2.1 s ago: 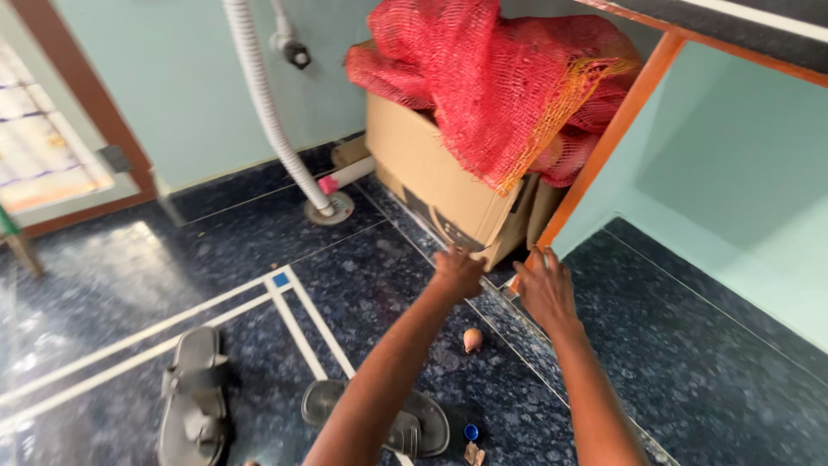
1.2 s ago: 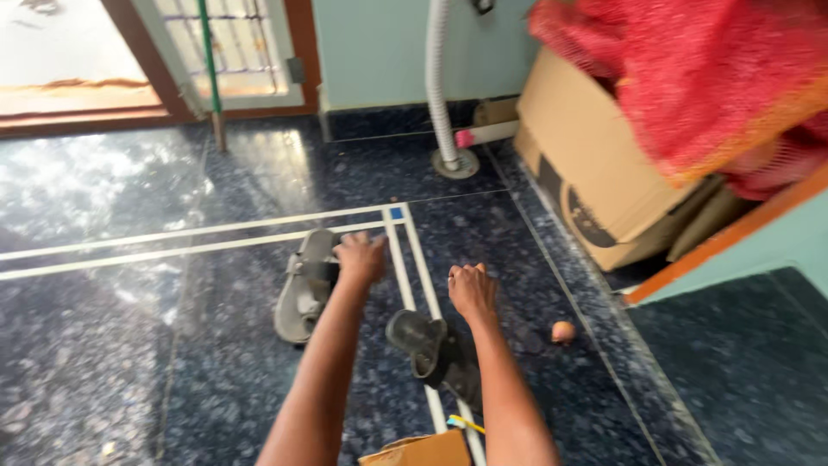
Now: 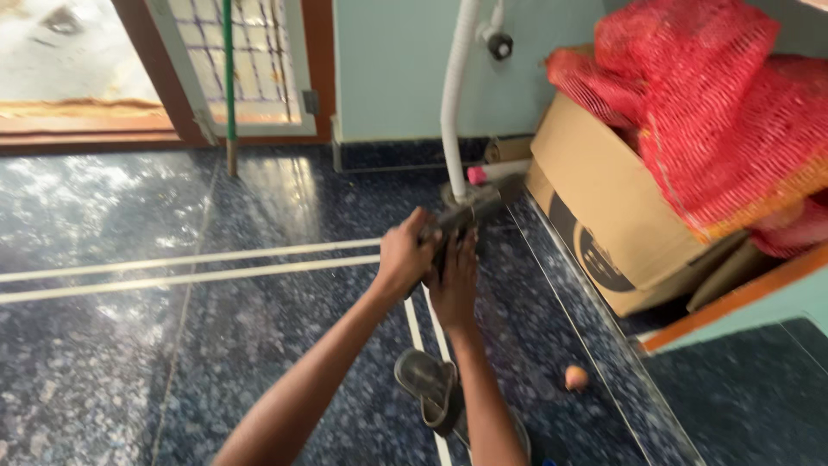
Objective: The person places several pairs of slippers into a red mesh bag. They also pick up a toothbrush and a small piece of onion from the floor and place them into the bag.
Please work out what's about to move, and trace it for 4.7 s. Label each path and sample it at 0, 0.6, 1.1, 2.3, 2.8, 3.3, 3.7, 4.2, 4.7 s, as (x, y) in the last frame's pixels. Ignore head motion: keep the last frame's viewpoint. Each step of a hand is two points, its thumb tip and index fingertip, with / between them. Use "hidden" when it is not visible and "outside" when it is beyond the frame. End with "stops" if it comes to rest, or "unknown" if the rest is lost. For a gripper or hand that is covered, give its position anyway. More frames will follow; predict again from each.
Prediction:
black sandal: (463, 217) (563, 246) (557, 236) (630, 210) (606, 172) (619, 153) (697, 176) (640, 162) (664, 73)
red mesh bag: (712, 116) (712, 116) (712, 116) (696, 113) (689, 110) (687, 94) (698, 86) (721, 99) (715, 119)
left hand: (432, 231)/(424, 223) (532, 216)/(525, 209) (552, 197)/(543, 187) (647, 142)/(668, 112) (611, 116)/(614, 67) (591, 102)/(582, 79) (670, 132)/(663, 90) (619, 115)/(607, 79) (596, 79)/(570, 71)
right hand: (426, 261)/(456, 227) (517, 251)/(518, 234) (671, 239)/(728, 263) (619, 187)/(621, 182) (716, 148)/(711, 149) (757, 172)/(769, 170) (797, 144)/(801, 154) outside (631, 170)/(626, 148)

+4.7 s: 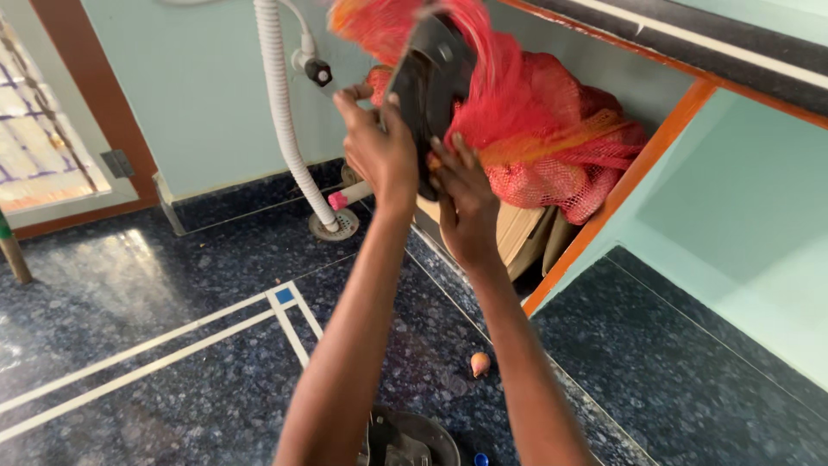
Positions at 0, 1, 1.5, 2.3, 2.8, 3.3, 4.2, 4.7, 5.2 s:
black sandal: (430, 91) (442, 94) (400, 181) (452, 212) (509, 195) (568, 187) (464, 5) (460, 17) (475, 74)
red mesh bag: (511, 110) (545, 137) (509, 122) (489, 137) (469, 120) (447, 107) (423, 78) (446, 104) (445, 133)
left hand: (387, 97)/(362, 93) (382, 125)/(373, 79) (372, 140)/(383, 131) (406, 162)/(405, 146) (378, 99)/(380, 88) (409, 59)/(406, 53) (332, 29)/outside (445, 201)/(463, 203) (479, 128)/(472, 135)
right hand: (438, 178)/(430, 158) (518, 208)/(518, 166) (541, 167)/(578, 148) (529, 247)/(532, 233) (532, 260)/(555, 258) (572, 238)/(620, 206) (492, 39)/(489, 39) (492, 47)/(492, 31) (502, 47)/(498, 41)

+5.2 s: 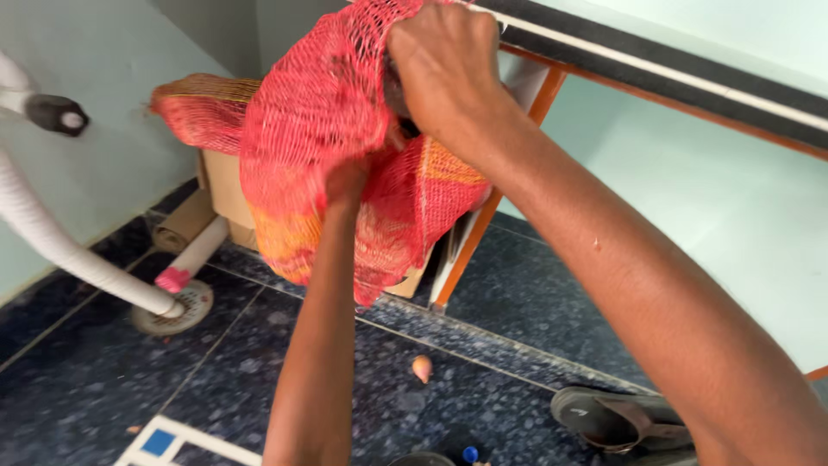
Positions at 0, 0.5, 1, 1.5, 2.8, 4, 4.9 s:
black sandal: (422, 461) (422, 461) (422, 461) (422, 461) (422, 461) outside (474, 411)
red mesh bag: (343, 162) (320, 166) (300, 146) (337, 156) (361, 214) stops
left hand: (359, 139)/(348, 147) (268, 131)/(254, 114) (269, 147)/(252, 130) (290, 199)/(269, 185) (532, 364)/(519, 328) outside (454, 390)/(443, 357)
right hand: (424, 61)/(419, 55) (444, 76)/(437, 79) (339, 94)/(351, 103) (375, 122)/(368, 108) (594, 397)/(582, 366) outside (514, 384)/(487, 392)

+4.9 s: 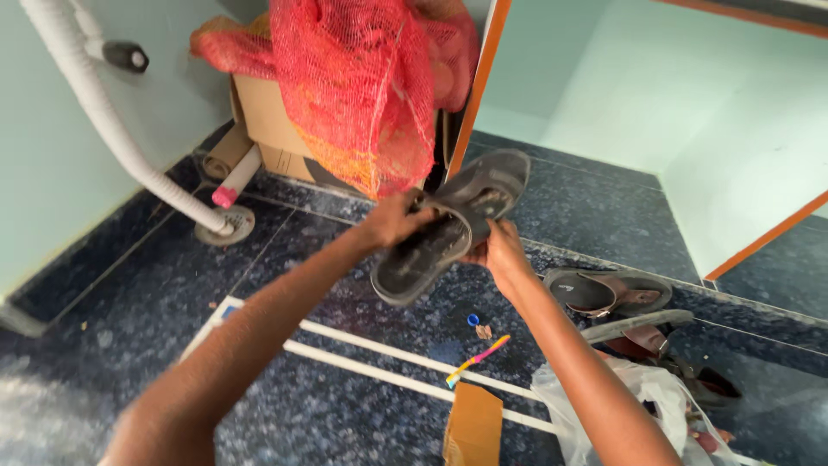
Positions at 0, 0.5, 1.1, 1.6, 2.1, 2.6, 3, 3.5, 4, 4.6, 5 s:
black sandal: (450, 227) (210, 235) (178, 136) (139, 75) (128, 53) (121, 58) (125, 72) (118, 76) (138, 78) (123, 17) (132, 33)
red mesh bag: (362, 91) (362, 91) (313, 59) (290, 57) (299, 43) (312, 46) (290, 12) (313, 20) (292, 11) (343, 41) (338, 55)
left hand: (436, 213)/(428, 200) (263, 231)/(264, 219) (236, 149)/(221, 147) (236, 117)/(218, 116) (236, 115)/(224, 104) (227, 138)/(210, 102) (219, 152)/(226, 117) (196, 143)/(208, 115) (192, 116)/(199, 94) (196, 97)/(239, 52) (186, 77)/(202, 56)
right hand: (482, 213)/(463, 223) (403, 209)/(430, 192) (301, 157)/(304, 162) (239, 174)/(270, 187) (210, 151)/(247, 161) (356, 154)/(363, 154) (269, 96)/(246, 79) (371, 56)/(380, 28) (293, 89)/(317, 51) (348, 103)/(339, 99) (410, 123)/(395, 111)

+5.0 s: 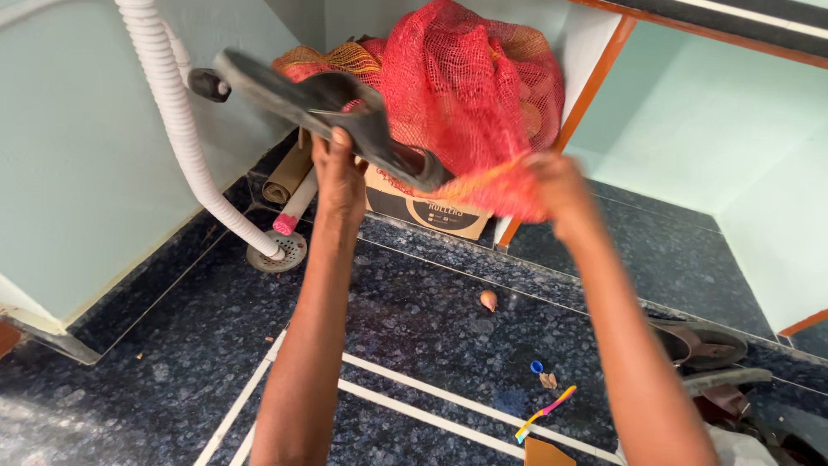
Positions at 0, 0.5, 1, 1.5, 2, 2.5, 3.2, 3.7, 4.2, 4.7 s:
black sandal: (339, 116) (346, 105) (353, 122) (406, 100) (330, 97) (336, 116) (313, 131) (375, 143) (421, 159) (465, 191)
red mesh bag: (466, 110) (469, 105) (467, 105) (495, 112) (460, 109) (453, 111) (461, 121) (474, 109) (499, 125) (466, 100)
left hand: (345, 141)/(335, 109) (387, 135)/(339, 95) (392, 187)/(376, 131) (419, 175)/(389, 81) (349, 144)/(349, 99) (327, 133)/(334, 111) (282, 145)/(321, 105) (336, 128)/(389, 115) (387, 120)/(422, 123) (455, 209)/(471, 161)
right hand: (533, 179)/(515, 166) (500, 119)/(507, 118) (390, 222)/(391, 178) (391, 212)/(391, 135) (354, 219)/(385, 175) (420, 178)/(420, 173) (392, 246)/(395, 212) (434, 283)/(431, 213) (433, 322)/(426, 266) (508, 226)/(502, 221)

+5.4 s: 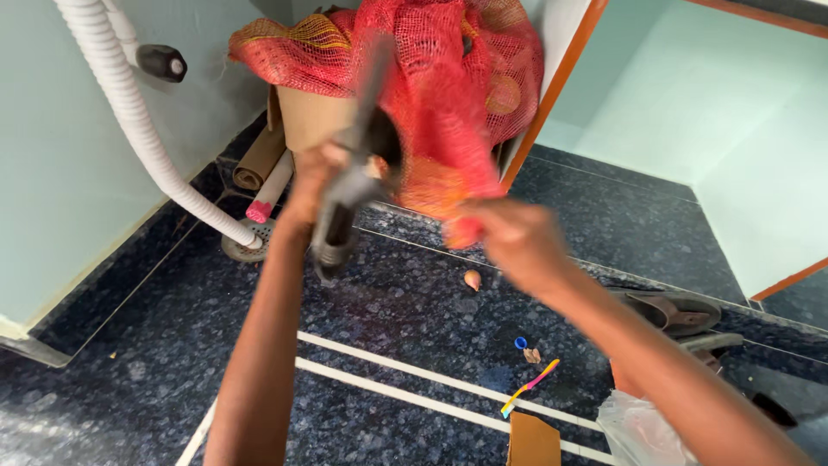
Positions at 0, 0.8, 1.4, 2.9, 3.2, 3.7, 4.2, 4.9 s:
black sandal: (356, 162) (478, 154) (667, 179) (450, 63) (406, 77) (406, 99) (459, 3) hidden
red mesh bag: (440, 104) (417, 116) (442, 120) (369, 32) (430, 90) (436, 101) (425, 57) (448, 65)
left hand: (318, 154)/(350, 144) (436, 139)/(480, 127) (431, 197)/(404, 161) outside outside (439, 1)/outside outside (439, 66)/(460, 45)
right hand: (489, 225)/(466, 210) (535, 234)/(529, 198) (724, 185)/(719, 185) (486, 74)/(479, 80) (395, 74)/(401, 86) (401, 130)/(417, 122) (466, 8)/(461, 9) (518, 40)/(531, 16)

